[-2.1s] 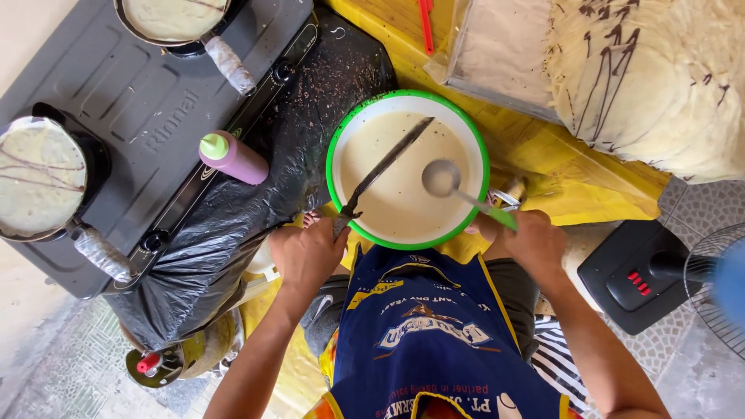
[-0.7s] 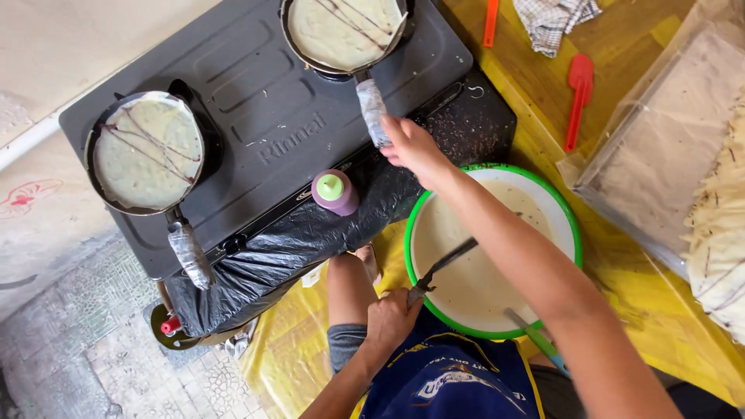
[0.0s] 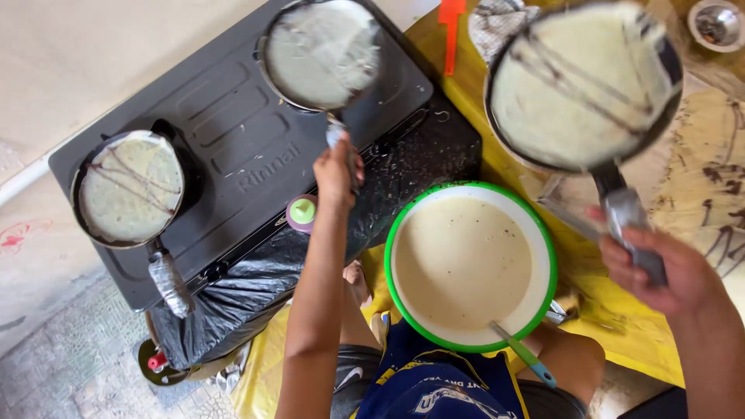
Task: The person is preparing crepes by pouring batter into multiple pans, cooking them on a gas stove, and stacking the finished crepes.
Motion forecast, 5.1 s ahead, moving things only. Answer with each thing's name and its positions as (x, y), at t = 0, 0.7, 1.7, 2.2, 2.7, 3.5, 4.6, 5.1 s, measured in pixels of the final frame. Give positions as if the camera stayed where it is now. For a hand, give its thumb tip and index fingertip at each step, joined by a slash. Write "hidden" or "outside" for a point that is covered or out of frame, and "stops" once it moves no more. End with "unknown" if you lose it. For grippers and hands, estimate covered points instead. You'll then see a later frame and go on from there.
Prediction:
small frying pan with wrapped handle: (322, 55) (309, 84) stops
small frying pan with wrapped handle: (582, 86) outside (322, 227) (201, 305) (455, 309) (288, 258) (446, 260) (462, 272)
ladle with green handle: (519, 350) (519, 350) (519, 350) (519, 350) (519, 350) (519, 350) (532, 318) (560, 331)
purple squeeze bottle with green cap: (303, 213) (303, 213) (313, 216) (318, 218) (496, 291) (435, 247) (318, 213) (318, 213)
left hand: (344, 137)/(354, 153) (352, 188)/(393, 215) (411, 340)/(403, 324) (270, 391)/(270, 410) (429, 371)/(418, 381) (339, 361)/(327, 364) (404, 321)/(378, 326) (409, 314)/(385, 322)
right hand: (625, 239)/(587, 218) outside (407, 300)/(392, 325) (303, 231)/(330, 196) (493, 336)/(517, 299) (416, 270)/(445, 220) (556, 336)/(556, 331) (621, 378)/(620, 347)

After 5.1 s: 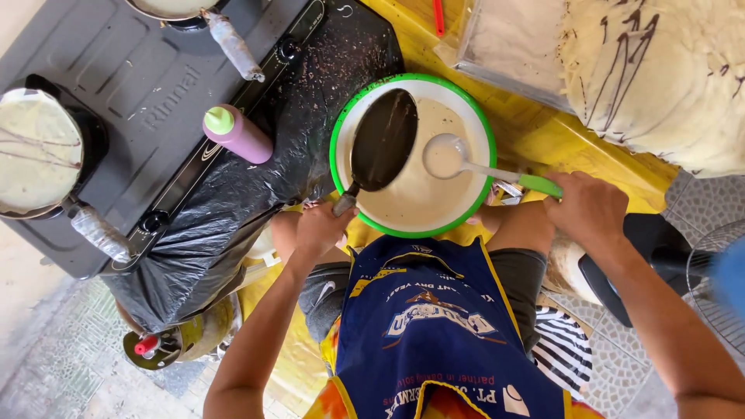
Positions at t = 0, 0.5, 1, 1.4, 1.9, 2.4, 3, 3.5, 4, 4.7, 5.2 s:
small frying pan with wrapped handle: (384, 140) (364, 131) (377, 122) (418, 147) (427, 152) (393, 144) (401, 168) (403, 164) (377, 166) (68, 125) (36, 161)
small frying pan with wrapped handle: (35, 152) (35, 152) (35, 152) (35, 152) (35, 152) (35, 152) (35, 152) (35, 152) (35, 152) (48, 40) (425, 74)
ladle with green handle: (489, 172) (447, 135) (442, 137) (451, 151) (490, 137) (493, 163) (465, 216) (460, 218) (469, 221) (480, 224) (480, 224)
left hand: (357, 208)/(338, 223) (354, 197)/(349, 219) (381, 215)/(385, 227) (386, 198)/(384, 221) (392, 231)/(382, 243) (364, 224)/(338, 232) (347, 222)/(337, 238) (358, 223)/(345, 236) (354, 231)/(355, 243) (143, 206)/(156, 211) (46, 249)/(99, 218)
right hand: (549, 197)/(546, 173) (515, 177)/(504, 154) (522, 184)/(507, 162) (509, 193)/(503, 171) (531, 196)/(537, 169) (530, 202)/(536, 187) (485, 232)/(485, 216) (467, 227)/(475, 211) (167, 235)/(184, 214) (175, 147)/(143, 153) (505, 181)/(467, 165)

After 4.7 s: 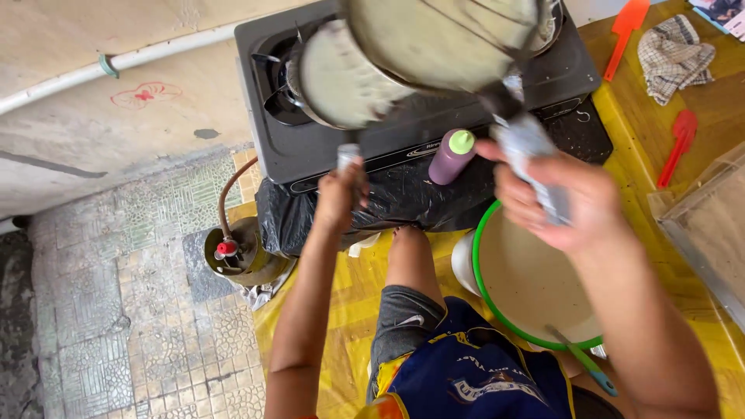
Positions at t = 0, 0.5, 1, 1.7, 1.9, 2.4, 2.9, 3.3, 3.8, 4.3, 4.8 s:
small frying pan with wrapped handle: (349, 72) (301, 77) stops
small frying pan with wrapped handle: (445, 33) (658, 215) outside outside (514, 142) (341, 184) (514, 254) (579, 284) (391, 154) (387, 179) (532, 252)
ladle with green handle: (580, 358) (580, 358) (580, 358) (580, 358) (580, 358) (580, 358) (580, 358) (580, 358) (580, 358) (591, 346) (603, 334)
purple squeeze bottle with green cap: (452, 156) (452, 156) (452, 156) (452, 156) (452, 156) (454, 156) (580, 321) (673, 332) (548, 208) (498, 183) (455, 161)
left hand: (360, 161)/(362, 170) (281, 146)/(313, 145) (361, 231)/(388, 258) (552, 286)/(554, 277) (579, 312)/(562, 266) (374, 299)/(370, 294) (471, 322)/(455, 335) (520, 343)/(506, 345) (410, 277)/(401, 282) (401, 304)/(400, 296) (489, 299)/(464, 307)
right hand: (534, 170)/(480, 151) (697, 358)/(649, 315) outside outside (567, 312)/(572, 258) (427, 172)/(473, 139) (545, 326)/(560, 287) (637, 349)/(670, 330) (523, 223)/(551, 186) (459, 202)/(478, 171) (598, 346)/(597, 348)

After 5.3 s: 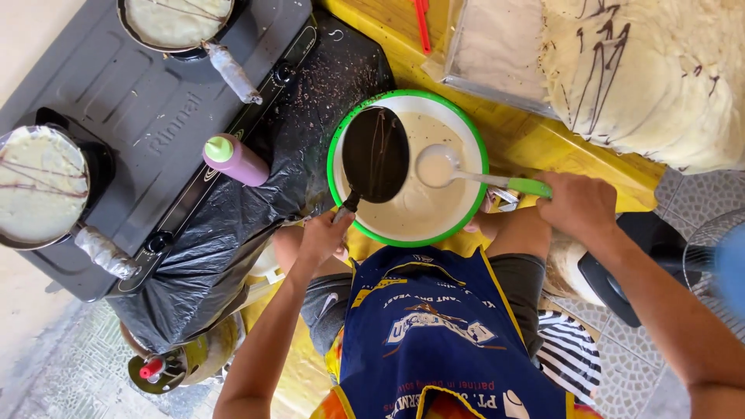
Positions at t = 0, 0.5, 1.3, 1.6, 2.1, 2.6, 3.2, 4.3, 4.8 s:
small frying pan with wrapped handle: (177, 19) (177, 19) (177, 19) (177, 19) (177, 19) (177, 19) (177, 19) outside outside
small frying pan with wrapped handle: (375, 155) (361, 140) (392, 115) (411, 168) (418, 154) (418, 158) (402, 169) (378, 156) outside
ladle with green handle: (485, 179) (446, 140) (427, 159) (447, 152) (470, 133) (474, 141) (465, 217) hidden (474, 229)
left hand: (360, 221)/(347, 234) (346, 202)/(348, 222) (380, 204)/(383, 221) (384, 218)/(374, 234) (391, 239)/(387, 248) (382, 234)/(375, 242) (347, 233)/(335, 233) (371, 232)/(368, 244) (228, 55)/(243, 71)
right hand: (540, 203)/(535, 181) (520, 175)/(501, 154) (504, 194)/(488, 177) (502, 199)/(502, 173) (520, 198)/(524, 167) (513, 194)/(520, 171) (485, 238)/(485, 221) (210, 39)/(214, 74) (439, 21)/(408, 22)

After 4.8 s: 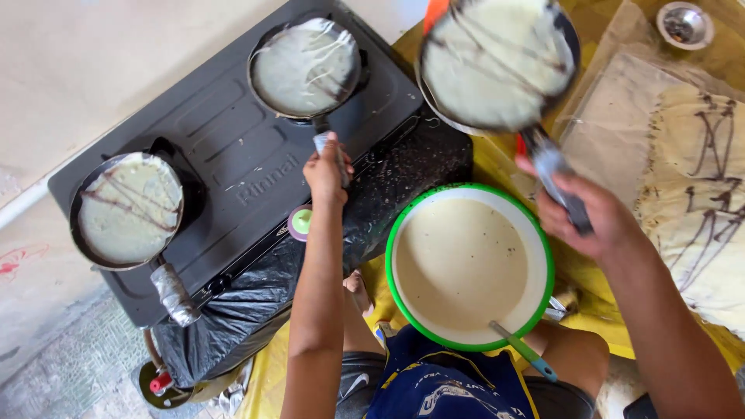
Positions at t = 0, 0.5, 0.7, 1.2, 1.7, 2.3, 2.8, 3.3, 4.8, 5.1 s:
small frying pan with wrapped handle: (497, 61) outside outside (740, 146) (720, 132) (377, 175) (180, 301) (385, 285) (293, 241) (408, 252)
small frying pan with wrapped handle: (305, 68) (299, 85) stops
ladle with green handle: (521, 349) (521, 349) (521, 349) (521, 349) (521, 349) (521, 349) (521, 349) (521, 349) hidden (505, 329)
purple squeeze bottle with green cap: (302, 222) (302, 222) (302, 222) (302, 222) (302, 222) (302, 222) (309, 230) (461, 334) hidden (313, 221)
left hand: (332, 134)/(341, 149) (348, 198)/(401, 236) (400, 290)/(431, 317) (419, 307)/(434, 324) (449, 352)/(441, 370) (436, 331)/(413, 283) (269, 385)/(268, 386) (374, 357)/(373, 383) (313, 352)/(301, 364) (376, 330)/(364, 347)
right hand: (556, 180)/(519, 163) (707, 273)/(688, 250) outside outside outside (438, 284)/(442, 306) (293, 255)/(324, 198) (430, 355)/(444, 306) (388, 276)/(394, 253) (524, 356)/(524, 338)

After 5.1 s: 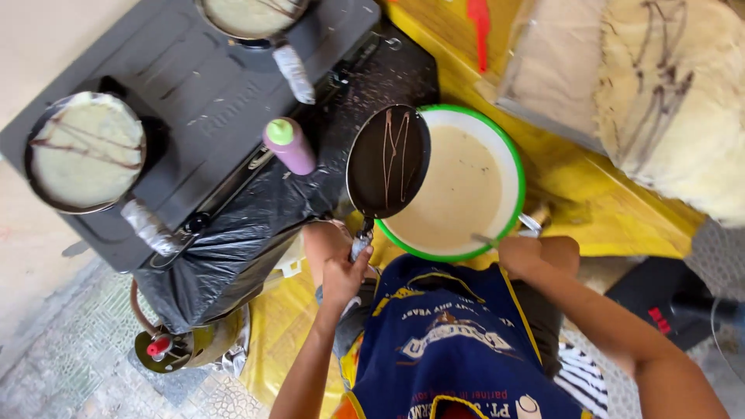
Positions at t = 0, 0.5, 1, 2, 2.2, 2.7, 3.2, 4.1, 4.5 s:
small frying pan with wrapped handle: (389, 162) (413, 161) (432, 161) (453, 138) (464, 172) (475, 173) (457, 162) (468, 188) (451, 184)
ladle with green handle: (489, 241) (541, 188) (508, 183) (505, 180) (513, 173) (551, 164) (554, 166) (499, 246) (493, 247)
left hand: (367, 248)/(359, 266) (376, 233)/(355, 237) (400, 219)/(393, 239) (427, 210)/(429, 232) (428, 218)/(421, 240) (427, 242)/(419, 259) (414, 237)/(403, 251) (396, 239)/(383, 248) (388, 239)/(385, 243)
right hand: (509, 266)/(507, 251) (593, 206)/(590, 208) (554, 224)/(554, 199) (543, 225)/(546, 205) (541, 222)/(550, 198) (573, 222)/(584, 198) (571, 220)/(581, 203) (512, 255)/(510, 248) (501, 256)/(509, 240)

